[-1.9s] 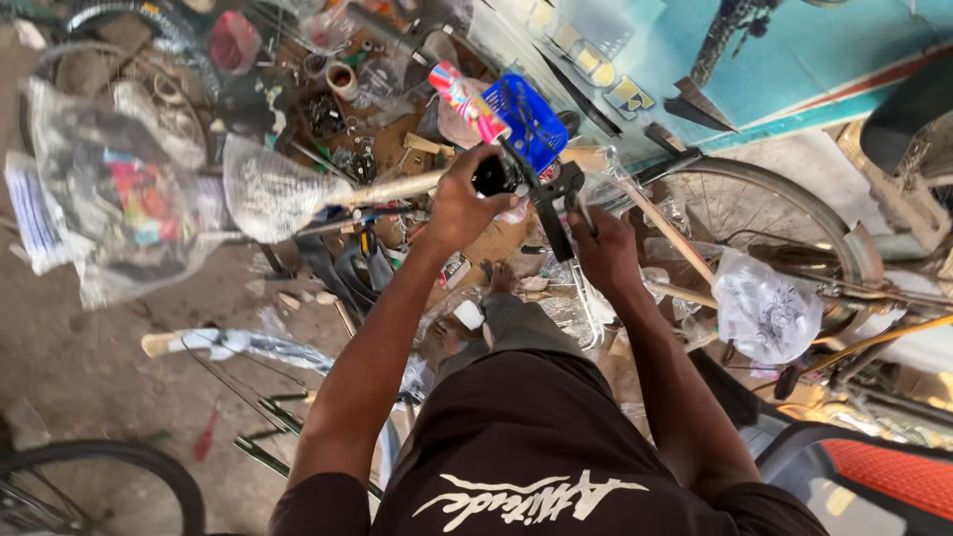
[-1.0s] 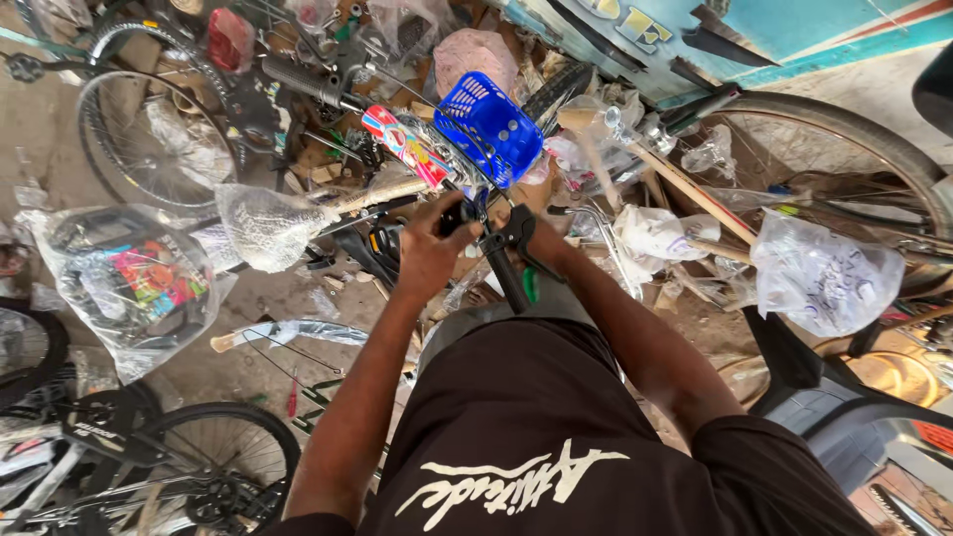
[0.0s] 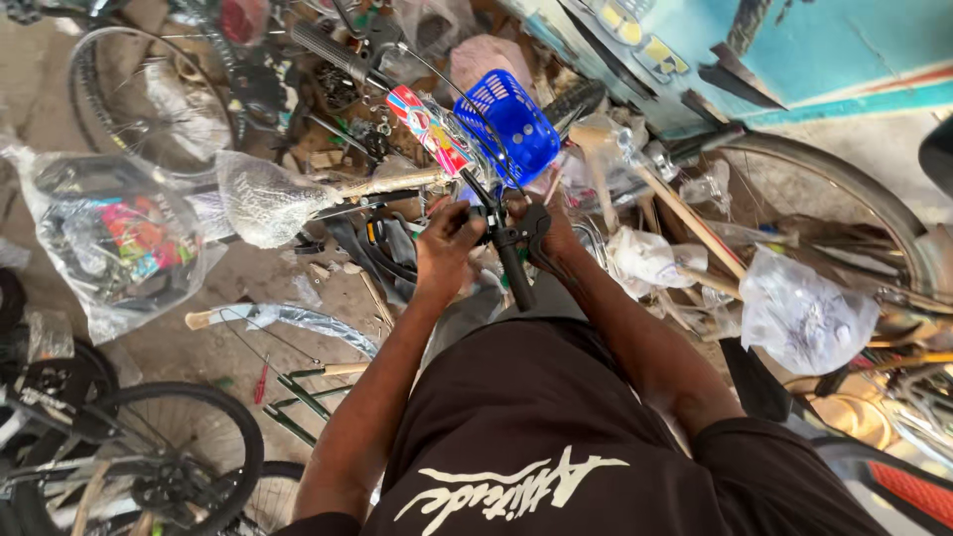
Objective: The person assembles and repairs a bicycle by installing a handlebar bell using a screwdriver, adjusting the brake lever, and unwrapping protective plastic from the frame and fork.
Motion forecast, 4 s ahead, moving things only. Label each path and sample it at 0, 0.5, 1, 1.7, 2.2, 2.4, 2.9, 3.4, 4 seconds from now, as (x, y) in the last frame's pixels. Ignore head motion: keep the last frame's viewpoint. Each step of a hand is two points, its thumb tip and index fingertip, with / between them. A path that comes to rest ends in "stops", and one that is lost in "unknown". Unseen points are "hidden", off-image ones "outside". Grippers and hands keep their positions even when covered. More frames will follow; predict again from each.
black bicycle bell: (463, 220) (471, 222) (476, 224) (474, 219) (476, 222) stops
green-handled screwdriver: (548, 197) (525, 219) (587, 238) (612, 178) (514, 189) (500, 199) (511, 199) (513, 194) (499, 188)
left hand: (472, 214)/(467, 198) (449, 208)/(470, 202) (456, 205)/(482, 193) (451, 200)/(481, 203) (450, 203)/(487, 198) (458, 206)/(482, 200) (460, 200)/(474, 197) stops
right hand: (522, 189)/(504, 189) (495, 211)/(508, 209) (570, 212)/(571, 217) (588, 188)/(572, 180) (508, 198)/(504, 190) (506, 205)/(496, 201) (498, 221)/(498, 210) (501, 222)/(497, 209) (501, 221)/(487, 208)

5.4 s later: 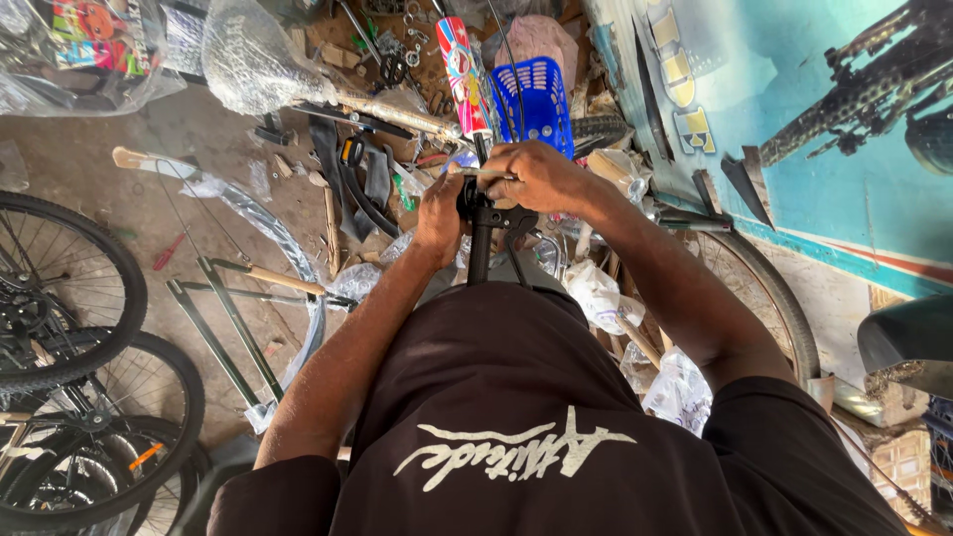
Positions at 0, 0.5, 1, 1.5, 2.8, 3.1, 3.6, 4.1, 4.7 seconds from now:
green-handled screwdriver: (499, 177) (495, 173) (489, 177) (483, 192) (483, 189) (487, 193) (493, 184) stops
left hand: (450, 168)/(473, 173) (449, 167)/(471, 169) (440, 162)/(464, 179) (433, 156)/(456, 176) (432, 161)/(455, 175) (440, 160)/(460, 175) (453, 173)/(439, 164) (482, 213)/(445, 159) (494, 217)/(447, 156)

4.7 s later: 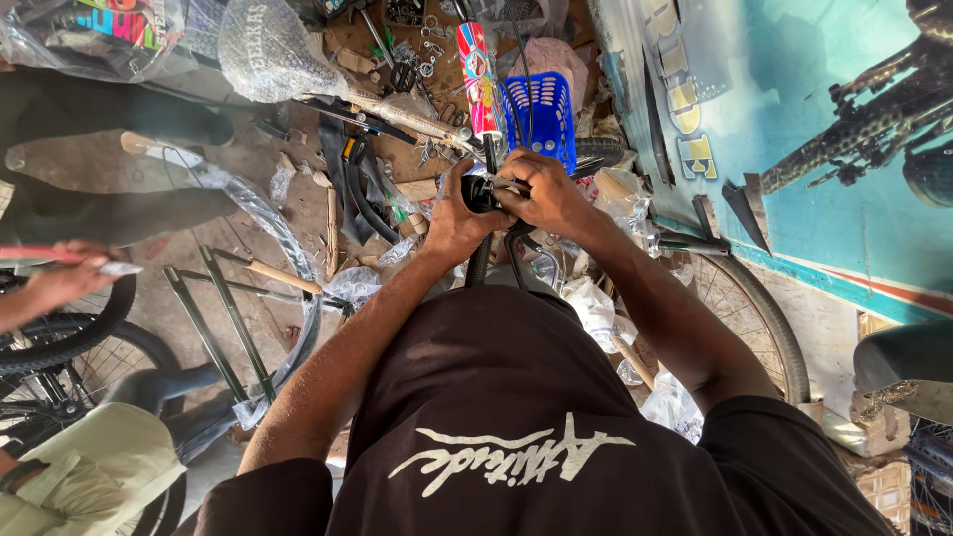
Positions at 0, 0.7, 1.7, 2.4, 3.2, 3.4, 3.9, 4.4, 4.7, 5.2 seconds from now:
green-handled screwdriver: (514, 185) (513, 180) (578, 200) (575, 212) (594, 225) (592, 222) (588, 207) (585, 206) (580, 208) (576, 202)
left hand: (510, 223)/(467, 162) (514, 216)/(469, 167) (509, 203)/(477, 172) (516, 208)/(481, 177) (517, 204)/(474, 174) (521, 206)/(477, 176) (518, 208)/(477, 177) (513, 206)/(474, 176) (509, 204)/(471, 173) (502, 201)/(469, 171)
right hand: (498, 195)/(506, 183) (515, 170)/(516, 176) (614, 219)/(586, 197) (589, 204)/(575, 193) (627, 258)/(626, 220) (621, 245)/(619, 221) (634, 226)/(610, 214) (612, 216)/(616, 193) (604, 221)/(603, 198) (597, 216)/(600, 194)

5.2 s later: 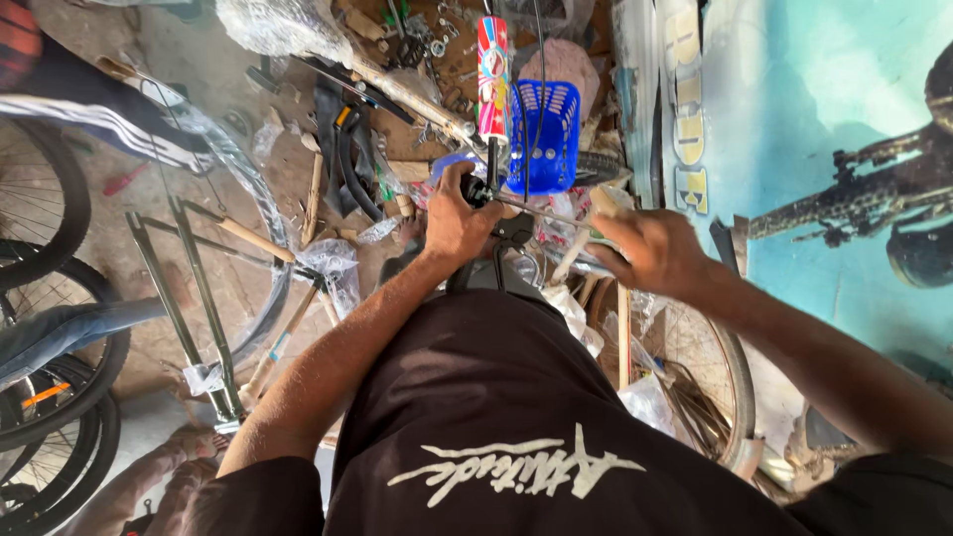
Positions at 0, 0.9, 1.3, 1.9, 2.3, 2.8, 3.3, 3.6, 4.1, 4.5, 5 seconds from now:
black bicycle bell: (475, 189) (477, 201) (476, 190) (470, 184) (469, 199) (467, 200) (468, 196) (468, 194) (465, 196) (462, 207) (463, 194)
green-handled screwdriver: (575, 223) (530, 207) (572, 230) (573, 216) (567, 233) (572, 235) (566, 232) stops
left hand: (502, 210)/(472, 172) (509, 214)/(473, 177) (511, 213)/(472, 176) (496, 205)/(468, 172) (490, 211)/(466, 179) (489, 215)/(465, 182) (491, 214)/(467, 179) (491, 213)/(467, 179) (485, 216)/(463, 183) (480, 220)/(460, 188) (485, 210)/(462, 176)
right hand: (594, 241)/(600, 220) (553, 228)/(551, 212) (600, 253)/(601, 227) (594, 232)/(600, 213) (588, 242)/(587, 234) (580, 248)/(577, 240) (589, 253)/(587, 229) (591, 249)/(586, 231) (588, 240)/(590, 238) (581, 239)/(584, 235) (583, 254)/(585, 228)

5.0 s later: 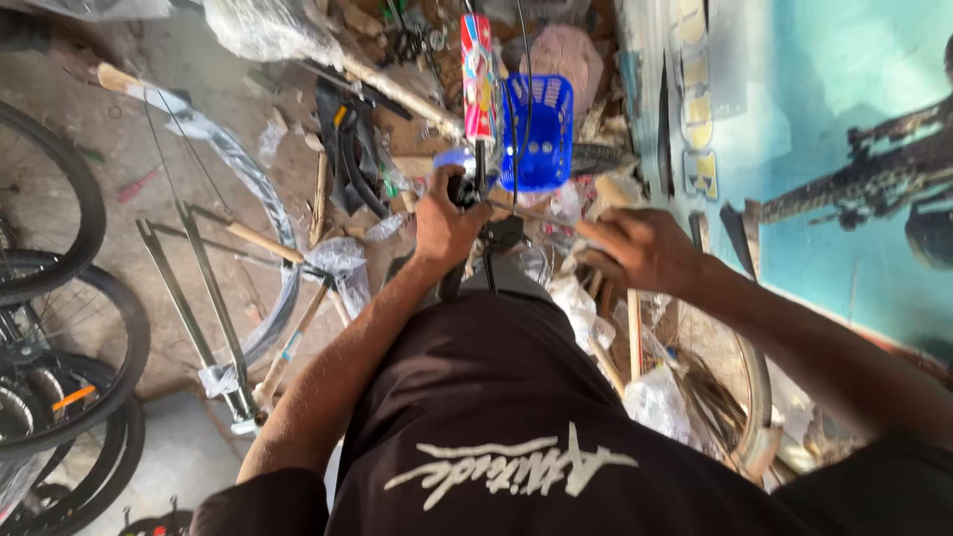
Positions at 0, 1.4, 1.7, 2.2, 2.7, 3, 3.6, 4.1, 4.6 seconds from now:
black bicycle bell: (463, 191) (475, 207) (478, 206) (470, 205) (480, 196) (468, 179) (471, 179) (481, 189) (481, 189)
green-handled screwdriver: (566, 226) (566, 225) (561, 221) (561, 214) (556, 214) (558, 182) (546, 165) stops
child's bicycle with blue basket: (447, 125) (447, 140) (448, 147) (457, 141) (457, 136) (452, 130) (454, 124) (450, 138) (448, 129)
left hand: (486, 205)/(462, 172) (498, 209)/(469, 181) (496, 217)/(463, 186) (491, 174)/(506, 171) (508, 189)/(496, 188) (507, 184)/(488, 181) (454, 137)/(466, 152) (407, 117)/(431, 133) (435, 61)/(445, 81)
right hand: (586, 247)/(587, 221) (577, 236)/(567, 234) (571, 238)/(563, 235) (561, 231)/(556, 221) (558, 230)/(555, 223) (543, 200)/(542, 205) (528, 191)/(527, 195) (523, 193)/(526, 195) (530, 194)/(534, 197)

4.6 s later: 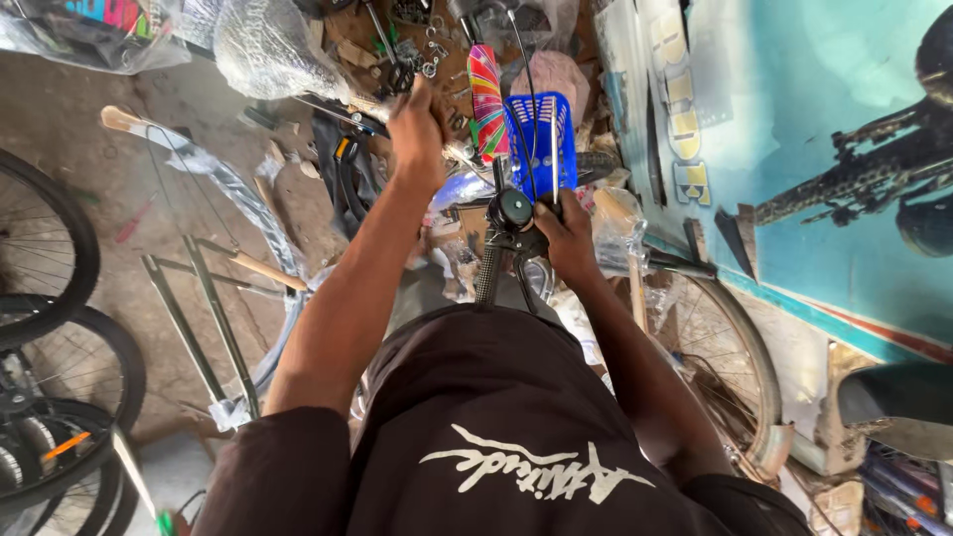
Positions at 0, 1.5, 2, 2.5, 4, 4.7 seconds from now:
green-handled screwdriver: (555, 182) (586, 254) (547, 159) (486, 197) (291, 469) (453, 521)
child's bicycle with blue basket: (454, 150) (446, 164) (446, 174) (419, 183) (240, 87) (240, 87)
green bicycle frame with wrapped fork: (305, 295) (305, 295) (305, 295) (294, 352) (231, 476) (306, 466)
left hand: (438, 87)/(448, 105) (490, 219)/(517, 237) (410, 260)/(412, 253) (269, 376)/(257, 379) (277, 491)/(285, 468) outside
right hand: (538, 206)/(541, 209) (589, 229)/(582, 231) (532, 172)/(529, 164) (469, 225)/(481, 207) (292, 459)/(283, 466) (301, 450)/(300, 451)

